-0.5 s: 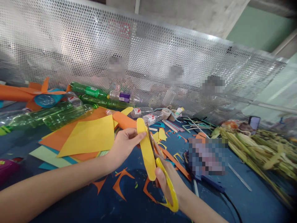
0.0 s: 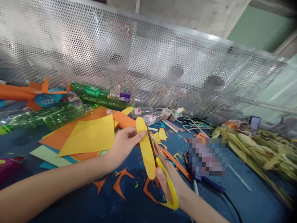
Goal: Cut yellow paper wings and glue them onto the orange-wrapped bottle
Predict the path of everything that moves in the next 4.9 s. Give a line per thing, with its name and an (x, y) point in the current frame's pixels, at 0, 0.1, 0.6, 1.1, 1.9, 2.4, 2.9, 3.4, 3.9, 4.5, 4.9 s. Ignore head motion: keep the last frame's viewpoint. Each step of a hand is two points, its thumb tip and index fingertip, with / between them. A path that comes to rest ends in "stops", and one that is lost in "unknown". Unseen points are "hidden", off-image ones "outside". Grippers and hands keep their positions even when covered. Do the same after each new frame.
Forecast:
yellow paper wing: (146, 148) (146, 148) (145, 148) (146, 148) (143, 144) (146, 148) (147, 145) (151, 144) (152, 150) (151, 145) (144, 154)
yellow-handled scissors: (157, 160) (157, 159) (157, 160) (157, 160) (158, 151) (158, 148) (158, 141) stops
left hand: (145, 132)/(147, 136) (145, 132)/(146, 136) (146, 133)/(146, 136) (145, 133)/(145, 137) (144, 130)/(145, 133) (146, 135)/(149, 139) (149, 143)/(150, 148) (153, 152)/(155, 153) (153, 160)/(154, 160) (151, 157)/(151, 156) (141, 164)/(142, 152)

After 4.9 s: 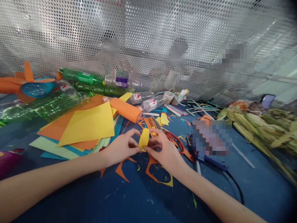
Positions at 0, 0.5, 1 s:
right hand: (147, 147)/(148, 133) (146, 146)/(148, 137) (149, 142)/(152, 137)

